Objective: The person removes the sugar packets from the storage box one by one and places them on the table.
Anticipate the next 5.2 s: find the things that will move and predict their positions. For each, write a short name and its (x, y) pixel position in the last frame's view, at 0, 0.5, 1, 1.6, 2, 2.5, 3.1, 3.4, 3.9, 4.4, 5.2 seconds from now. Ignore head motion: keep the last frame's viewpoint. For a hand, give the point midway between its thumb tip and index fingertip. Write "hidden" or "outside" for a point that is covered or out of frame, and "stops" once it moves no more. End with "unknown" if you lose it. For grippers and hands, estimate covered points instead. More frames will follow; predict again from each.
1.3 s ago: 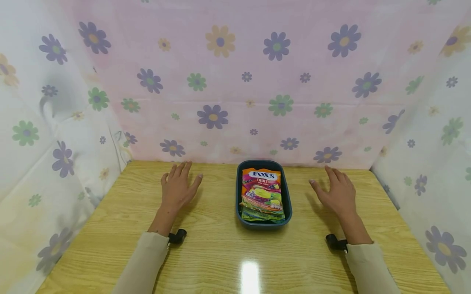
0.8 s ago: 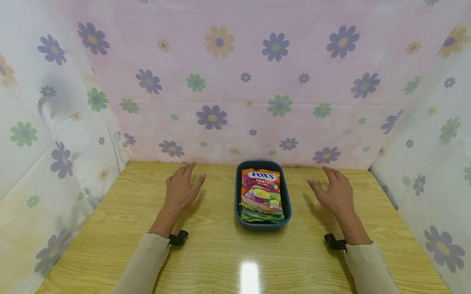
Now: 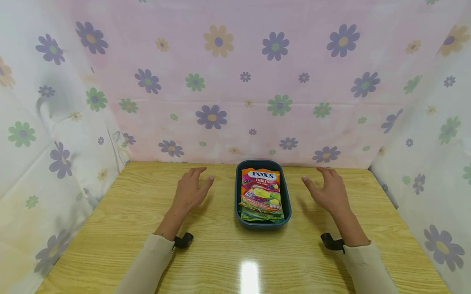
left hand: (205, 172) (212, 175) (220, 179) (226, 182) (230, 185) (231, 186) stops
right hand: (306, 173) (302, 172) (298, 171) (291, 172) (284, 174) (276, 178) (269, 180) (268, 179) (263, 185) (259, 190) (259, 189)

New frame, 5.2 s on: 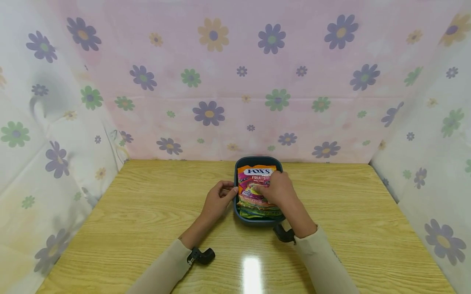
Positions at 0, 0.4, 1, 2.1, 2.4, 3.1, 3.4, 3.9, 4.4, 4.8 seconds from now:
orange and pink Fox's Fruits packet: (258, 187) (258, 187) (258, 185) (262, 182) (266, 178) (277, 172) (284, 171) (294, 169) (300, 171) (306, 171)
right hand: (258, 186) (258, 184) (259, 182) (264, 175) (269, 172) (278, 166) (285, 163) (297, 159) (304, 161) (310, 162)

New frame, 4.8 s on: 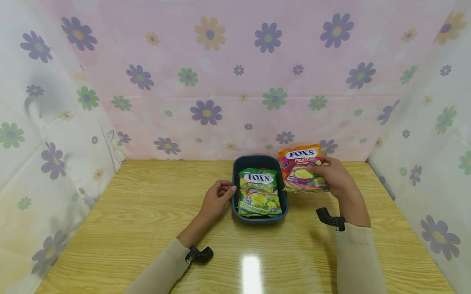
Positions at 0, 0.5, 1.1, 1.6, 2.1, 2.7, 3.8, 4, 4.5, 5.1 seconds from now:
orange and pink Fox's Fruits packet: (303, 169) (308, 171) (306, 175) (305, 176) stops
right hand: (307, 160) (311, 163) (309, 168) (309, 169) (310, 170) (312, 171) (309, 165) (304, 164) (292, 164) (278, 169)

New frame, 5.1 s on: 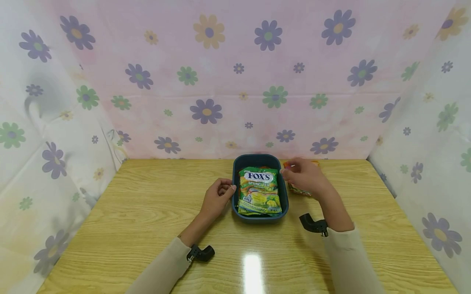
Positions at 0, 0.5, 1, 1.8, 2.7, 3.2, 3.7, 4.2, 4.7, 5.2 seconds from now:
right hand: (279, 167) (268, 175) (261, 180) (258, 185) (258, 189) (258, 189) (259, 183) (260, 185) (261, 181) (262, 180)

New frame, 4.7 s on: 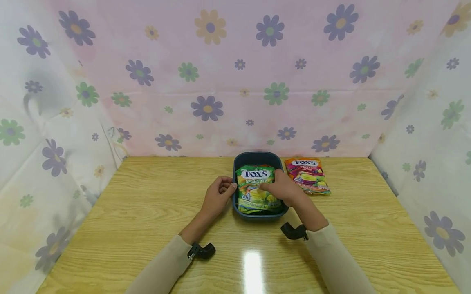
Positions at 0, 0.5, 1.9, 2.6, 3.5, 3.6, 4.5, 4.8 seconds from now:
green Fox's Spring Tea packet: (258, 189) (258, 188) (258, 183) (261, 180) (265, 176) (266, 175) (275, 171) (279, 169)
right hand: (262, 179) (263, 178) (260, 175) (260, 173) (265, 169) (265, 169) (275, 164) (279, 163)

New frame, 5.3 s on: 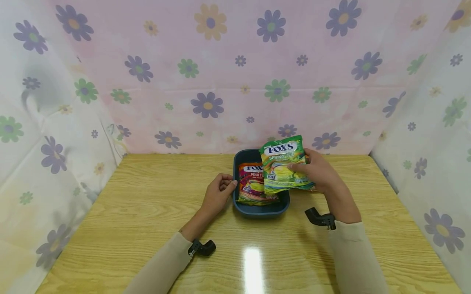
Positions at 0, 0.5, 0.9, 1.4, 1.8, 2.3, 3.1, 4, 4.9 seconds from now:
green Fox's Spring Tea packet: (286, 164) (292, 162) (298, 160) (296, 159) (298, 160) (303, 159) (314, 159) (328, 157) (338, 161)
right hand: (286, 157) (294, 154) (300, 152) (299, 152) (302, 152) (308, 150) (321, 151) (333, 154) (348, 155)

